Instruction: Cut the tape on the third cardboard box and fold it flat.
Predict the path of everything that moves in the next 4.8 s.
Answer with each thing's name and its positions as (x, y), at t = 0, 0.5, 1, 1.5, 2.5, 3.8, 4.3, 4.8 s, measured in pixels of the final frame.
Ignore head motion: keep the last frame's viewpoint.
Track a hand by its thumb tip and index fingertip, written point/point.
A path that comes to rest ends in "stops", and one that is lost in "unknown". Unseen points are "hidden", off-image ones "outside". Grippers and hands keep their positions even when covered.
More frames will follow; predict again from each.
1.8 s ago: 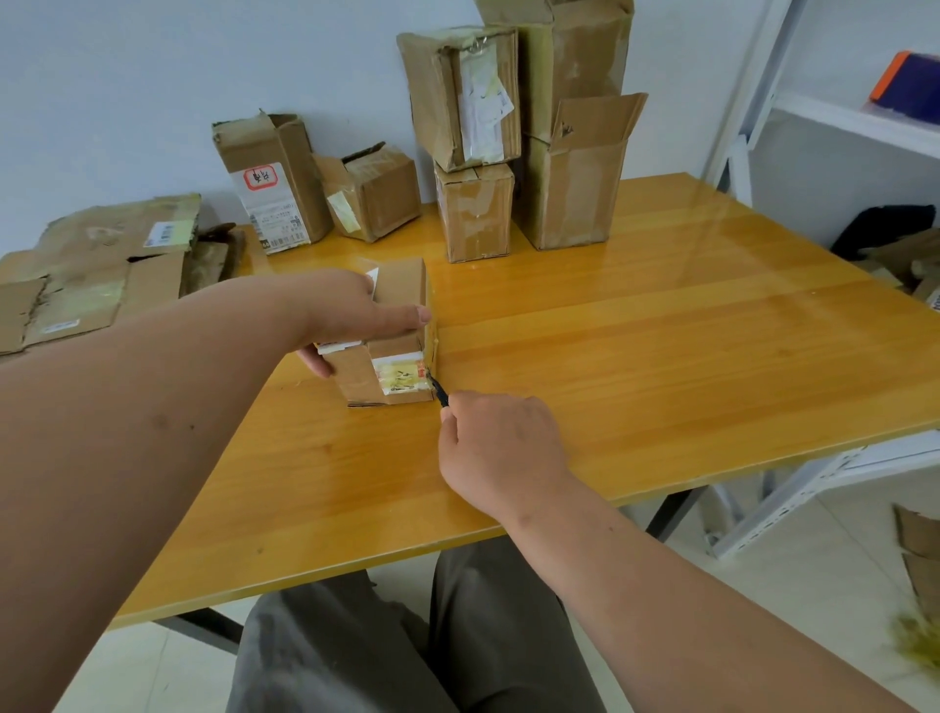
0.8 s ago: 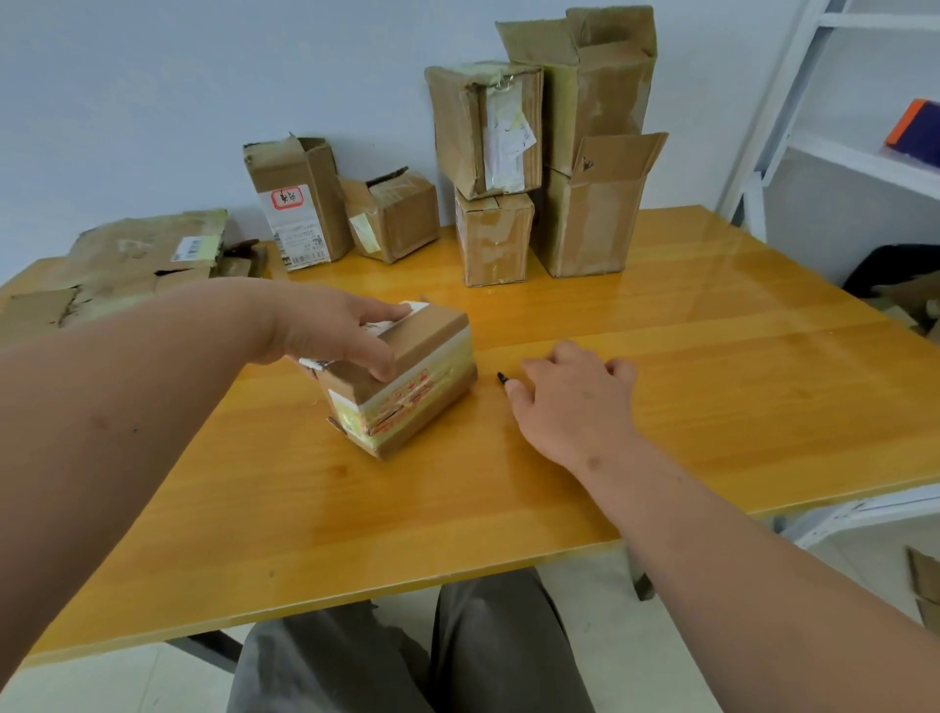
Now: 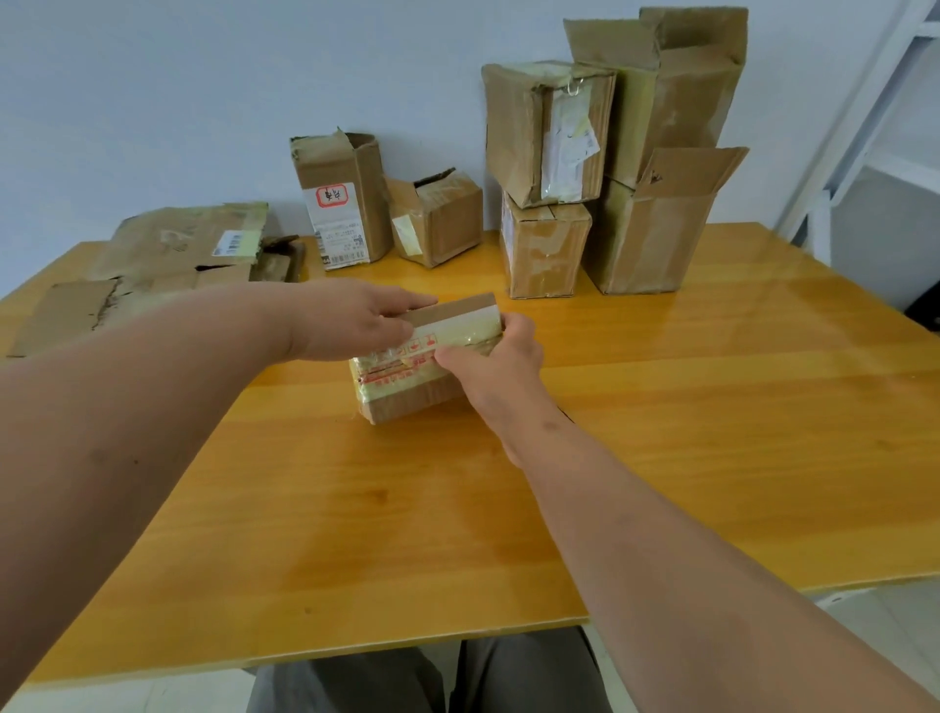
small cardboard box with printed tape: (425, 360) (426, 361) (416, 350) (421, 351) (421, 346) (416, 423) (414, 425) (400, 429)
left hand: (421, 324)/(442, 298) (412, 380)/(441, 299) (407, 378)/(399, 333) (425, 301)/(405, 324) (413, 290)/(377, 272) (397, 418)/(385, 403) (408, 435)/(394, 379) (372, 432)/(332, 353)
right hand: (426, 348)/(478, 322) (462, 347)/(490, 322) (428, 333)/(469, 315) (444, 319)/(480, 336) (486, 323)/(487, 362) (457, 410)/(460, 353) (412, 441)/(431, 389) (444, 424)/(467, 359)

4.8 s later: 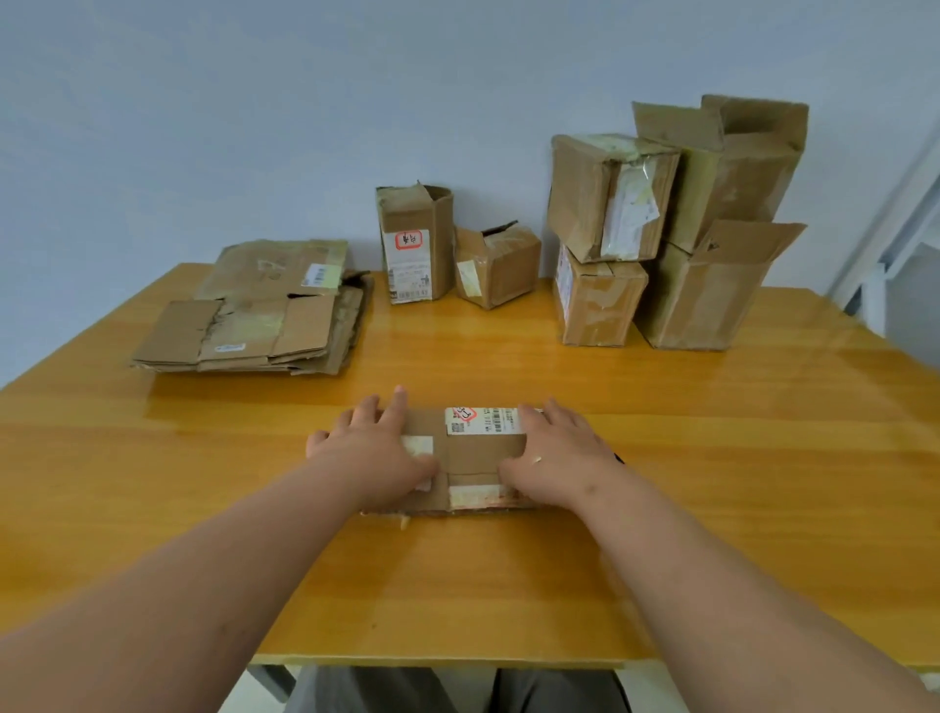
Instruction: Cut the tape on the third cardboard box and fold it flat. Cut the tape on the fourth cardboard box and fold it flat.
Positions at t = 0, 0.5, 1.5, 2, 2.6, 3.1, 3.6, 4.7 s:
small cardboard box with printed tape: (457, 459) (447, 455) (278, 288) (288, 297) (267, 277) stops
cardboard box with red-stamped white label: (416, 243) (416, 243) (416, 243) (416, 243) (416, 243) (416, 236) (435, 294) (457, 357)
left hand: (435, 459)/(402, 382) (386, 434)/(382, 339) (272, 299)/(270, 280) (270, 306)/(274, 298) (389, 231)/(372, 199) (401, 219)/(369, 204) (398, 256)/(408, 274) (380, 335)/(373, 252)
right hand: (501, 458)/(523, 399) (488, 439)/(514, 407) (296, 312)/(327, 293) (325, 302)/(332, 292) (421, 237)/(437, 190) (415, 249)/(446, 197) (463, 306)/(471, 293) (547, 354)/(564, 329)

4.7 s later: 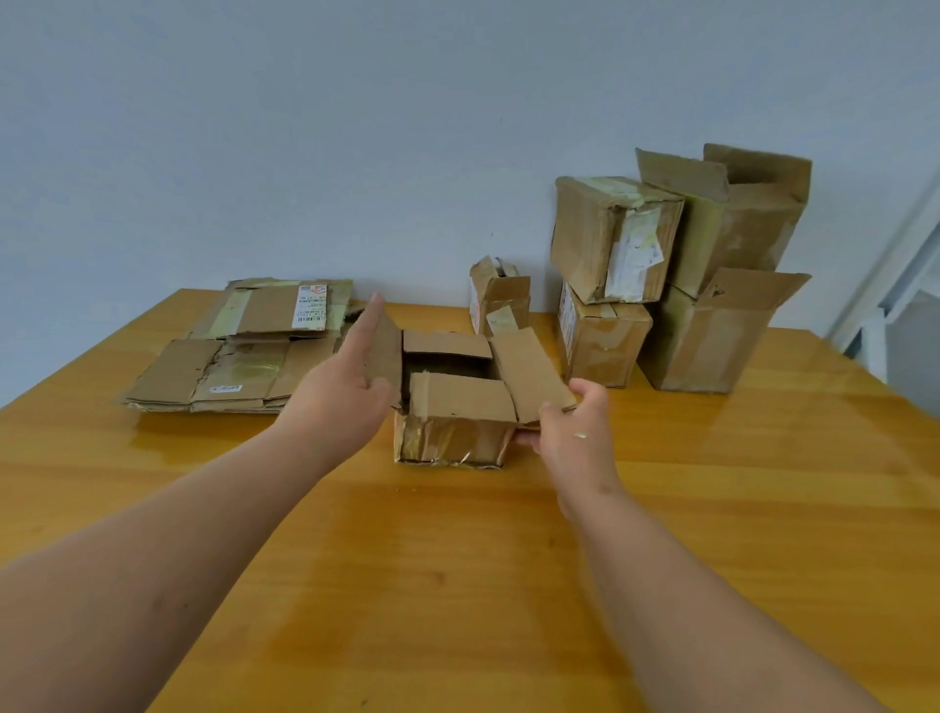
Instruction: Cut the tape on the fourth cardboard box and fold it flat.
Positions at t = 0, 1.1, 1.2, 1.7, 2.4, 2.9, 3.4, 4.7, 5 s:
black utility knife: hidden (661, 573) (658, 559) (630, 491) (646, 442) (643, 453) (605, 424) (470, 414) (493, 416)
cardboard box with red-stamped white label: (458, 397) (477, 392) (483, 386) (481, 389) (474, 393) (507, 441) (484, 442) (467, 469) (470, 467)
left hand: (381, 378)/(378, 294) (464, 422)/(466, 396) (480, 414)/(464, 385) (451, 410)/(480, 413) (524, 387)/(514, 366) (501, 374)/(484, 333) (488, 435)/(499, 343) (472, 455)/(494, 384) (465, 454)/(491, 379)
right hand: (551, 399)/(569, 373) (597, 465)/(624, 449) (619, 494)/(646, 496) (645, 497)/(649, 488) (620, 444)/(623, 432) (587, 404)/(589, 402) (538, 416)/(555, 403) (492, 390)/(465, 396) (512, 391)/(475, 399)

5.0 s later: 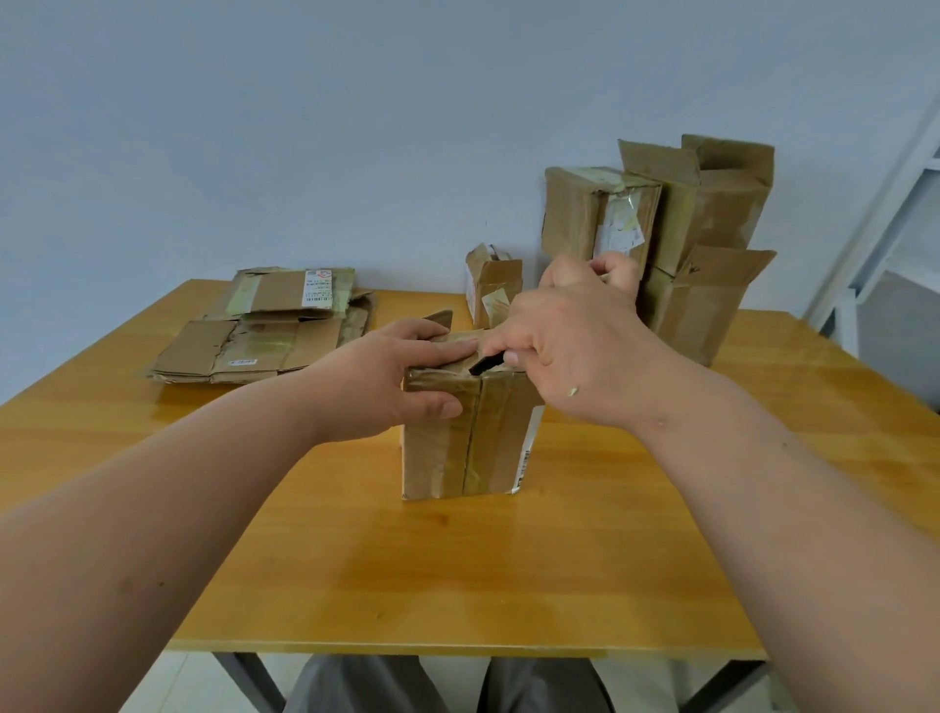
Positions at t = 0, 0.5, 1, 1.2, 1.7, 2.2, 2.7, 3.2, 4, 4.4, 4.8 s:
black utility knife: (488, 363) (529, 365) (588, 310) (525, 369) (508, 368) (491, 430) (495, 453) (548, 385) (528, 431) (530, 415) (525, 424)
cardboard box with red-stamped white label: (468, 420) (473, 413) (468, 399) (460, 395) (462, 392) (463, 390) (420, 349) (443, 434) (453, 449) stops
left hand: (464, 400)/(486, 337) (459, 402)/(484, 343) (462, 366)/(462, 316) (488, 377)/(465, 320) (480, 381)/(485, 320) (476, 381)/(482, 319) (405, 295)/(399, 285) (419, 368)/(448, 299) (477, 481)/(468, 383) stops
right hand: (504, 345)/(472, 352) (558, 361)/(524, 370) (598, 313)/(579, 289) (525, 380)/(519, 378) (503, 374)/(499, 381) (491, 433)/(493, 445) (515, 453)/(511, 466) (549, 392)/(542, 384) (541, 440)/(527, 440) (546, 433)/(530, 433) (547, 443)/(526, 442)

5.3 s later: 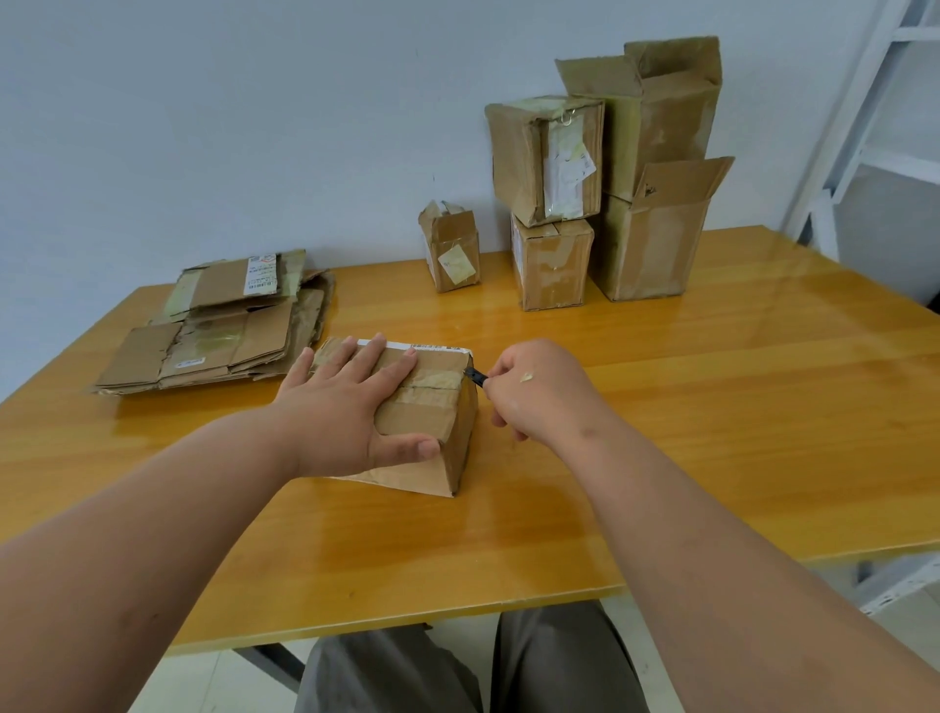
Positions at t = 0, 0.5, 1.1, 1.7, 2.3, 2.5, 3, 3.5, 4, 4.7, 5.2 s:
black utility knife: (477, 378) (472, 383) (470, 382) (464, 401) (464, 419) (462, 432) (543, 401) (564, 399) (599, 396) stops
cardboard box with red-stamped white label: (405, 416) (404, 416) (401, 417) (401, 418) (401, 420) (402, 420) (401, 417) (405, 395) (397, 382) (404, 377) (381, 346)
left hand: (437, 442)/(417, 346) (437, 441)/(416, 346) (437, 442)/(416, 346) (438, 442)/(414, 346) (438, 449)/(415, 348) (437, 449)/(415, 344) (429, 455)/(417, 383) (392, 420)/(375, 368) (361, 373)/(360, 375) (335, 306)/(334, 346) (272, 276)/(292, 313)
right hand: (505, 396)/(489, 396) (502, 400)/(490, 393) (502, 396)/(493, 394) (498, 406)/(482, 411) (495, 422)/(480, 428) (495, 431)/(478, 438) (573, 419)/(561, 418) (423, 368)/(449, 344) (440, 317)/(469, 355) (493, 318)/(462, 300) (460, 320)/(452, 329)

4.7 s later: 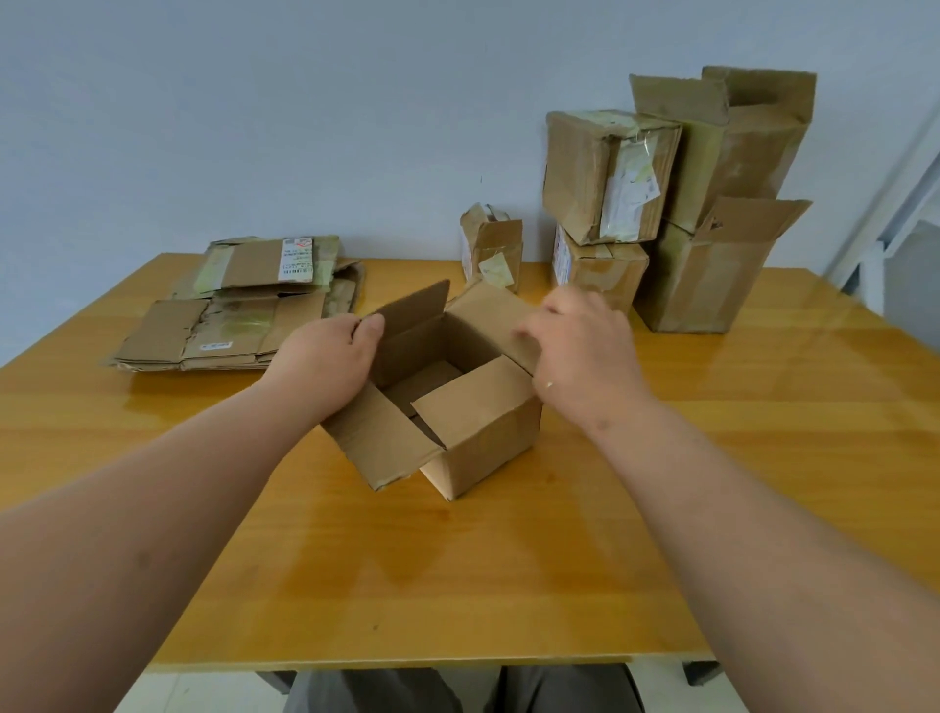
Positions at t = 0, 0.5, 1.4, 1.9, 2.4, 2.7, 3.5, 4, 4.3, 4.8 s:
cardboard box with red-stamped white label: (445, 393) (428, 358) (432, 370) (435, 405) (432, 395) (449, 398) (459, 405) (430, 409) (466, 411) (499, 404)
left hand: (383, 310)/(374, 350) (323, 271)/(336, 311) (301, 350)/(342, 348) (344, 318)/(352, 353) (359, 371)/(372, 342) (372, 337)/(366, 385) (413, 384)/(408, 375) (414, 383)/(373, 344) (414, 346)/(399, 344) (466, 342)/(512, 285)
right hand: (547, 342)/(514, 317) (517, 343)/(510, 351) (551, 334)/(521, 299) (506, 369)/(484, 357) (468, 398)/(490, 315) (525, 356)/(544, 298) (481, 372)/(495, 322) (476, 353)/(470, 341) (468, 388)/(472, 358) (491, 340)/(506, 355)

